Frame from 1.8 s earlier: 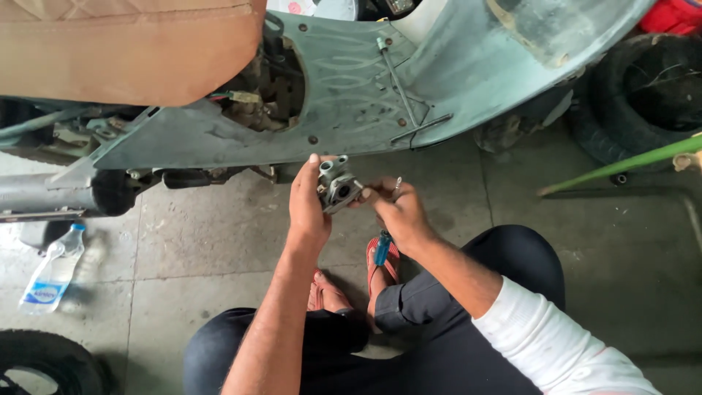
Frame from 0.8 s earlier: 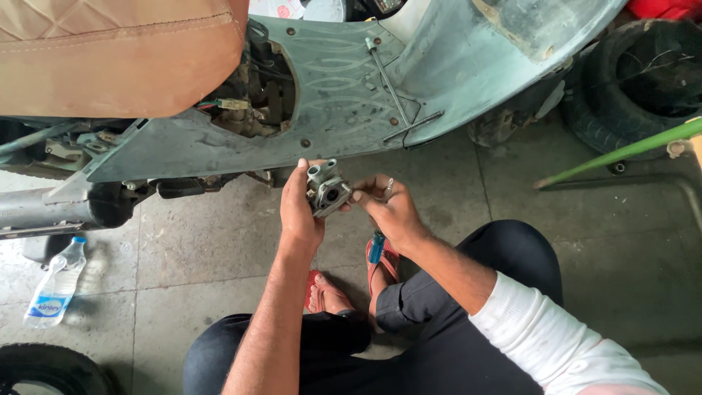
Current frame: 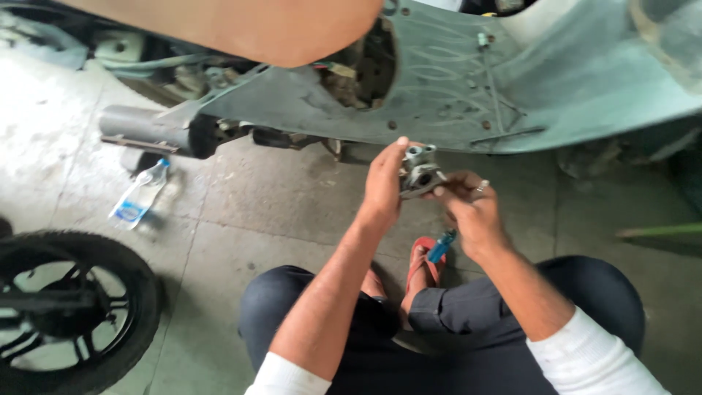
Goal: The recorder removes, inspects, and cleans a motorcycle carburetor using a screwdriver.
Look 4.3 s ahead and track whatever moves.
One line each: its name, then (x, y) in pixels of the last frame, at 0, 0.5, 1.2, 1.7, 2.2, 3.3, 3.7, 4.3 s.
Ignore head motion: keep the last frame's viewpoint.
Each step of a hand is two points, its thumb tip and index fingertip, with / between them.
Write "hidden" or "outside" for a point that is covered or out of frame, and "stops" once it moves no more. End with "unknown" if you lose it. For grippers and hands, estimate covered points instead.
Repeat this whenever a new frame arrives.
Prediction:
grey metal carburetor: (419, 170) (417, 170) (417, 171) (414, 171) (398, 161) (356, 147) (338, 144) (337, 145)
blue-handled screwdriver: (457, 223) (451, 222) (451, 222) (451, 223) (508, 169) (437, 215) (402, 216) (400, 218)
left hand: (401, 140)/(422, 149) (400, 139)/(421, 150) (400, 141)/(421, 151) (398, 141)/(419, 151) (378, 129)/(396, 135) (326, 117)/(364, 126) (311, 117)/(349, 121) (310, 117)/(348, 118)
right hand: (440, 189)/(441, 183) (439, 187)/(439, 182) (436, 188)/(437, 182) (434, 190)/(438, 186) (484, 129)/(488, 127) (440, 206)/(435, 189) (413, 236)/(403, 204) (407, 238)/(395, 206)

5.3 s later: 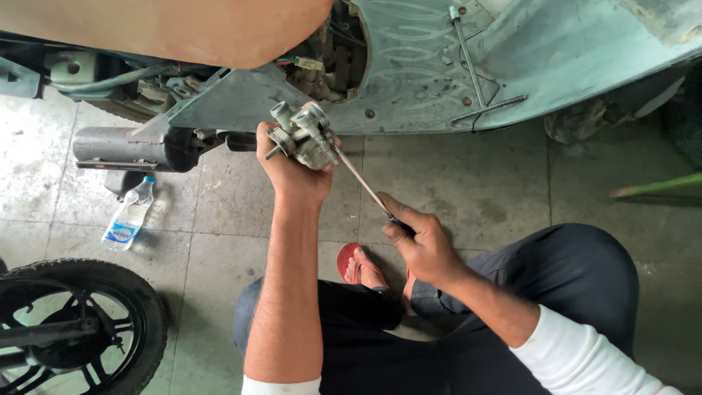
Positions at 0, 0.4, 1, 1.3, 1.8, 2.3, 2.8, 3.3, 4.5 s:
grey metal carburetor: (304, 136) (306, 138) (330, 130) (313, 136) (344, 133) (357, 141) (371, 149) (361, 152) (358, 154)
blue-handled screwdriver: (385, 210) (381, 212) (390, 199) (381, 205) (402, 192) (395, 203) (398, 204) (406, 210) (400, 209)
left hand: (277, 121)/(311, 105) (283, 124)/(315, 108) (297, 118)/(329, 116) (284, 121)/(319, 106) (308, 117)/(337, 106) (330, 127)/(363, 115) (342, 128)/(375, 120) (336, 129)/(370, 124) (333, 124)/(370, 127)
right hand: (383, 229)/(377, 195) (386, 225)/(366, 199) (390, 218)/(387, 179) (386, 212)/(373, 198) (402, 190)/(392, 185) (389, 206)/(387, 202) (394, 203)/(397, 202) (395, 201)/(403, 197) (395, 204)/(390, 203)

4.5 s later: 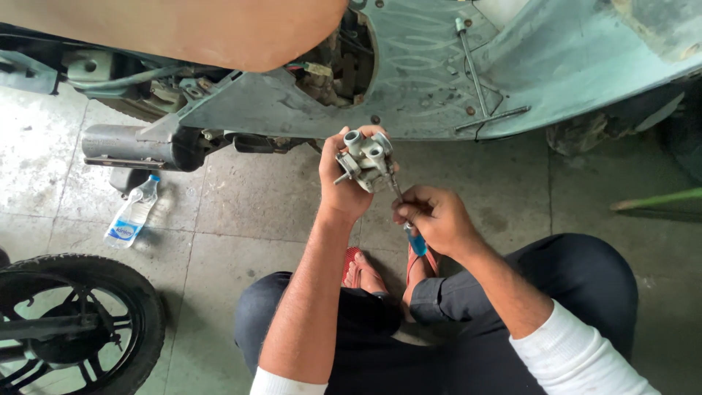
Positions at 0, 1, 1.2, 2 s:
grey metal carburetor: (365, 159) (370, 163) (366, 161) (396, 170)
blue-handled screwdriver: (405, 214) (416, 224) (421, 220) (453, 219)
left hand: (342, 129)/(379, 132) (346, 135)/(379, 139) (343, 135)/(375, 136) (370, 145)/(399, 144)
right hand: (400, 209)/(395, 208) (401, 210)/(404, 209) (405, 206)/(409, 204) (431, 186)/(427, 186)

